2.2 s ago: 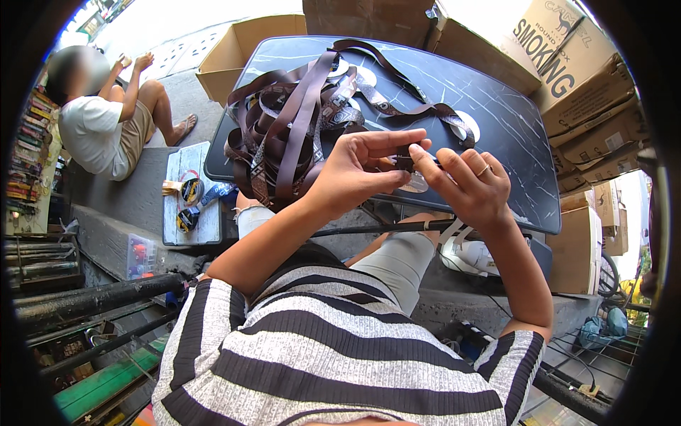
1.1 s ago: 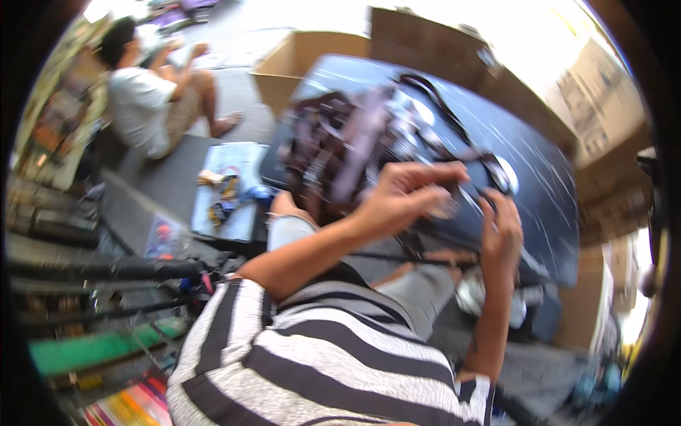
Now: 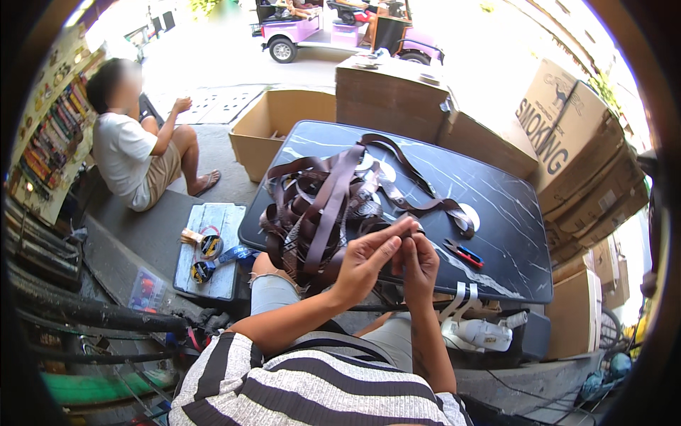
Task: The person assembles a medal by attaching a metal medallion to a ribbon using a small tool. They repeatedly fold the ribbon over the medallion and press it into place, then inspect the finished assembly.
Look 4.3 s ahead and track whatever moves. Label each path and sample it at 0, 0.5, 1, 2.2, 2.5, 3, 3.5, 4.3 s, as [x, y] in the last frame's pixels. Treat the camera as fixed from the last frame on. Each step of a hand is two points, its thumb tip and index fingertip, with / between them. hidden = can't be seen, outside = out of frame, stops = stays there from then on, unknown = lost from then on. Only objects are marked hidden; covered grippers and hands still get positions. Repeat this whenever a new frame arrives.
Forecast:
red and blue thread snips: [464, 253] [464, 253] [464, 253] [460, 251] [464, 260] [462, 260] [426, 243] [427, 245]
left hand: [397, 242]/[406, 219] [397, 224]/[404, 213] [405, 224]/[413, 209] [399, 245]/[409, 207] [398, 247]/[412, 211] [396, 254]/[411, 216] [398, 260]/[415, 224] [399, 262]/[421, 226]
right hand: [407, 240]/[398, 242] [403, 239]/[393, 241] [415, 237]/[399, 244] [476, 261]/[472, 251] [480, 266]/[477, 256] [462, 258]/[456, 259] [423, 249]/[438, 250] [421, 251]/[439, 252]

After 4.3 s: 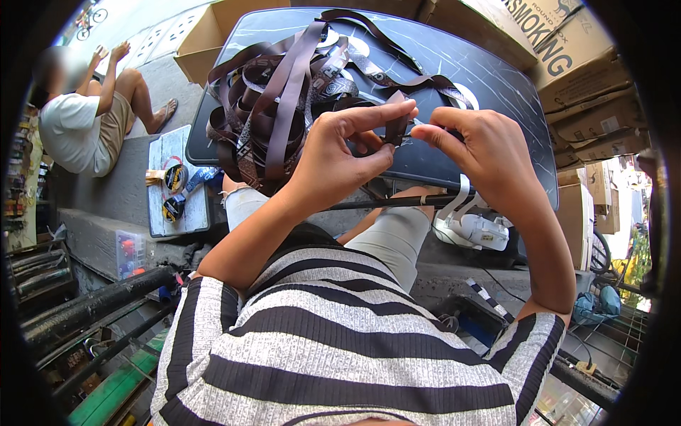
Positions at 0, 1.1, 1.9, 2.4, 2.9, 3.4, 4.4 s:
right hand: [416, 135]/[439, 137] [410, 138]/[431, 129] [413, 137]/[415, 132] [411, 140]/[429, 142] [412, 142]/[412, 135] [413, 132]/[423, 138] [423, 136]/[441, 147]

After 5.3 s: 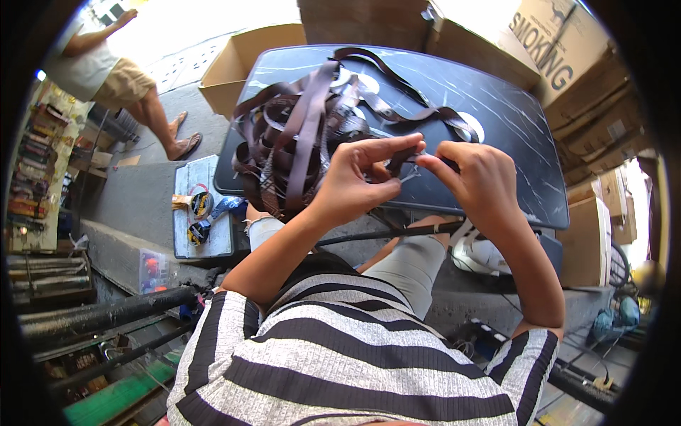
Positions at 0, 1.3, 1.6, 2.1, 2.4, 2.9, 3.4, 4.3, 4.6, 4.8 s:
brown printed medal ribbon: [399, 159] [399, 131] [395, 128] [387, 121] [399, 120] [385, 120] [387, 124] [396, 141] stops
red and blue thread snips: [428, 157] [453, 159] [453, 159] [453, 159] [453, 159] [457, 163] [475, 163] [419, 148] stops
left hand: [398, 186]/[418, 138] [391, 159]/[401, 122] [382, 128]/[386, 109] [378, 118]/[380, 105] [391, 116]/[392, 101] [394, 129]/[392, 102] [393, 141]/[394, 100] [400, 159]/[414, 121] stops
right hand: [422, 164]/[447, 166] [393, 148]/[382, 146] [389, 137]/[378, 139] [385, 129]/[381, 136] [398, 122]/[391, 139] [463, 165]/[461, 149] [480, 163]/[473, 154] [428, 144]/[437, 160] [428, 145]/[439, 161] [432, 146]/[443, 162]

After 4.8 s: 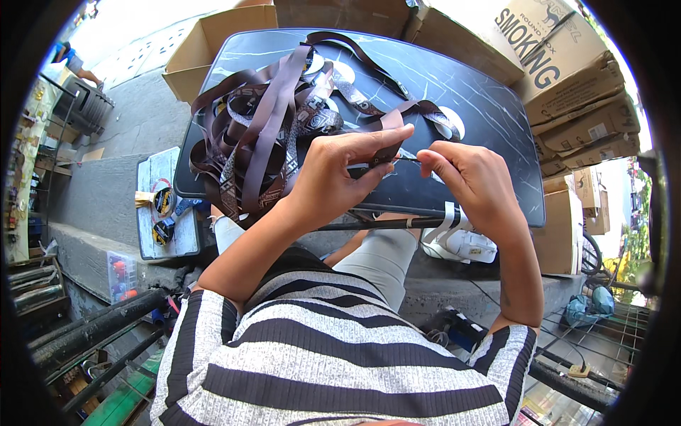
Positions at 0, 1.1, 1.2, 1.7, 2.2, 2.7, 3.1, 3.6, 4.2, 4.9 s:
brown printed medal ribbon: [385, 152] [385, 156] [384, 156] [383, 149] [382, 151] [383, 151] [385, 153] [376, 145] [368, 123] [317, 93]
red and blue thread snips: [412, 160] [407, 160] [405, 160] [408, 160] [405, 160] [404, 161] [402, 162] [439, 158] stops
left hand: [387, 168]/[410, 129] [387, 173]/[410, 134] [387, 173]/[410, 135] [385, 170]/[407, 127] [384, 171]/[402, 129] [385, 173]/[407, 130] [383, 173]/[409, 133] [380, 168]/[397, 123] [357, 120]/[362, 83] [266, 28]/outside
right hand: [426, 157]/[434, 172] [417, 160]/[426, 171] [416, 161]/[423, 169] [422, 162]/[423, 176] [417, 160]/[418, 177] [417, 161]/[418, 178] [413, 161]/[415, 178] [436, 161]/[437, 163] [392, 165]/[392, 156] [377, 146]/[372, 130]

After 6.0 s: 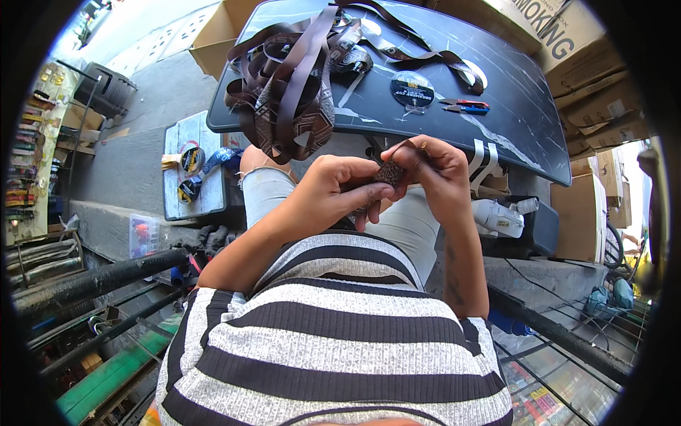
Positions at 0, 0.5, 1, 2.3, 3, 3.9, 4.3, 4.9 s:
brown printed medal ribbon: [392, 173] [401, 172] [357, 190] [351, 170] [340, 158] [338, 174] [336, 175] [332, 174]
left hand: [389, 193]/[393, 197] [365, 203]/[378, 172] [349, 205]/[382, 133] [332, 171]/[348, 100] [313, 158]/[339, 100] [351, 185]/[332, 136] [356, 183]/[316, 122] [353, 197]/[311, 114]
right hand: [408, 146]/[385, 144] [461, 150]/[450, 141] [391, 207]/[393, 156] [383, 237]/[387, 182] [389, 195]/[392, 185] [370, 219]/[376, 181] [374, 228]/[396, 171] [377, 224]/[392, 175]

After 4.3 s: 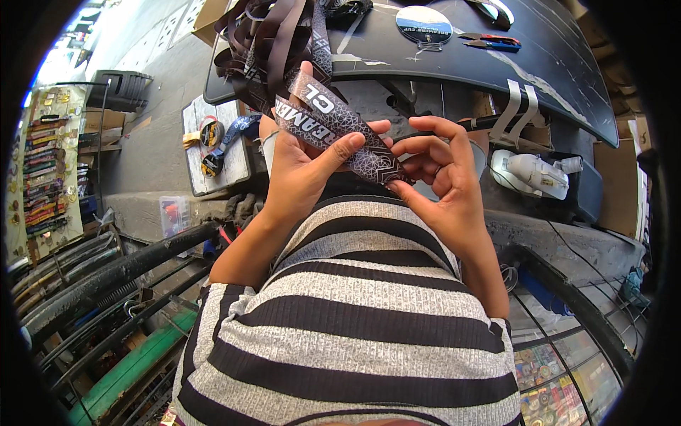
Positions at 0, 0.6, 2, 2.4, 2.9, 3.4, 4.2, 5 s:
brown printed medal ribbon: [338, 130] [334, 130] [322, 124] [287, 111] [292, 117] [307, 123] [261, 104] [278, 91]
left hand: [361, 138]/[311, 74] [361, 155]/[301, 66] [311, 120]/[262, 61] [304, 120]/[257, 59] [311, 128]/[263, 58] [327, 137]/[276, 56] [143, 78]/[143, 51] [148, 61]/[160, 35]
right hand: [392, 189]/[412, 119] [395, 184]/[410, 125] [423, 189]/[425, 149] [435, 175]/[432, 149] [370, 161]/[353, 145] [395, 176]/[396, 173] [425, 159]/[425, 161] [457, 176]/[455, 174]

